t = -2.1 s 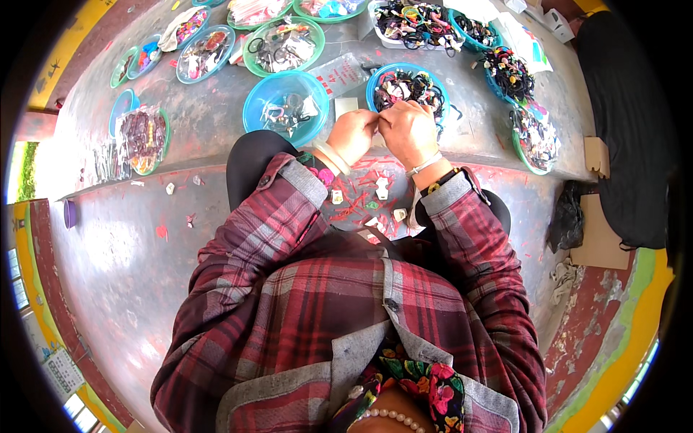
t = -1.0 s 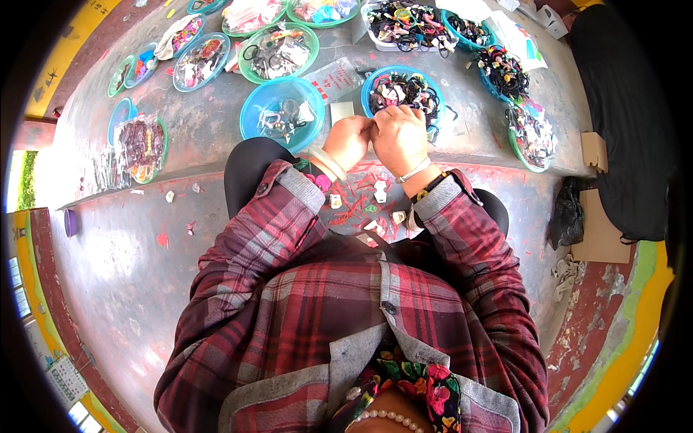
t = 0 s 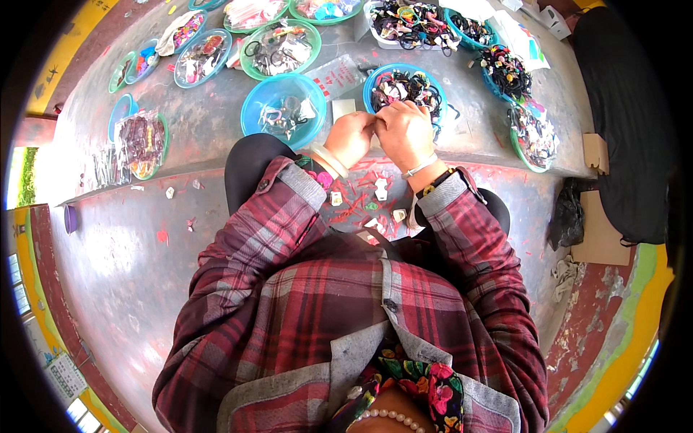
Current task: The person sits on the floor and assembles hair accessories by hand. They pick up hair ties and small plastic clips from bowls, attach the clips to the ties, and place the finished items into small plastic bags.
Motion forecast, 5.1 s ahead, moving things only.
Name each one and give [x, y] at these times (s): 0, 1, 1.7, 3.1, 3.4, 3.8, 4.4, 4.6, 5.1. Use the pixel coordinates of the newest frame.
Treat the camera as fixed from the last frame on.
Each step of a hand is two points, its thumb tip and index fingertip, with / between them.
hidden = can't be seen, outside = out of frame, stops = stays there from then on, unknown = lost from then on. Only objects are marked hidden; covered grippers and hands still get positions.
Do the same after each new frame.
maroon scrunchie in a small clear plastic bag: hidden [372, 128] [372, 127] [372, 129] [362, 125] [349, 113] stops
left hand: [374, 127]/[379, 123] [373, 119]/[375, 120] [371, 115]/[378, 115] [371, 117]/[379, 114] [358, 101]/[369, 102] [333, 89]/[343, 89] stops
right hand: [382, 120]/[383, 121] [384, 113]/[382, 111] [387, 107]/[386, 106] [387, 111]/[388, 111] [402, 100]/[399, 99] [409, 107]/[407, 104] [387, 144]/[382, 142] [388, 160]/[372, 144] [401, 148]/[402, 143]

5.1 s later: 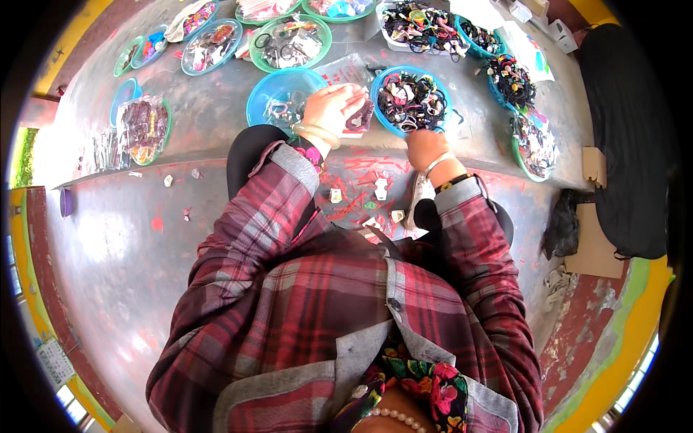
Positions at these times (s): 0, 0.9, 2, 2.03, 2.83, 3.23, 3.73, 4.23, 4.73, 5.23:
maroon scrunchie in a small clear plastic bag: [361, 114] [383, 127] [386, 132] [386, 132] [386, 131] [383, 128] [383, 126] [385, 128] [384, 133] [390, 129]
left hand: [346, 86]/[355, 88] [368, 95]/[381, 95] [371, 101]/[381, 98] [371, 100]/[381, 98] [373, 100]/[382, 101] [372, 103]/[378, 103] [374, 102]/[380, 103] [372, 98]/[380, 102] [385, 110]/[385, 112] [381, 105]/[379, 110]
right hand: [405, 150]/[406, 145] [396, 109]/[396, 106] [401, 110]/[396, 100] [401, 110]/[396, 101] [399, 115]/[394, 111] [404, 116]/[395, 103] [391, 110]/[392, 103] [399, 106]/[398, 103] [394, 112]/[392, 110] [402, 106]/[400, 106]

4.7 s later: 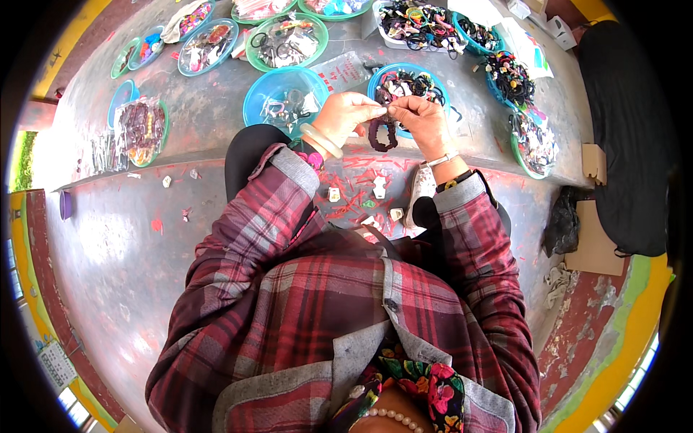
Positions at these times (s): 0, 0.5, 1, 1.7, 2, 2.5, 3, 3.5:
maroon scrunchie in a small clear plastic bag: [382, 131] [388, 126] [384, 119] [389, 124] [340, 102] [290, 106] stops
left hand: [382, 107]/[382, 109] [377, 102]/[376, 108] [364, 94]/[367, 98] [371, 104]/[372, 109] [318, 94]/[320, 94] [321, 117]/[321, 117] [351, 123]/[332, 119] [349, 123]/[331, 116]
right hand: [391, 109]/[389, 107] [399, 103]/[397, 103] [414, 94]/[412, 98] [402, 106]/[398, 107] [408, 105]/[402, 107] [407, 106]/[400, 108] [401, 112]/[395, 115] [404, 116]/[397, 119]

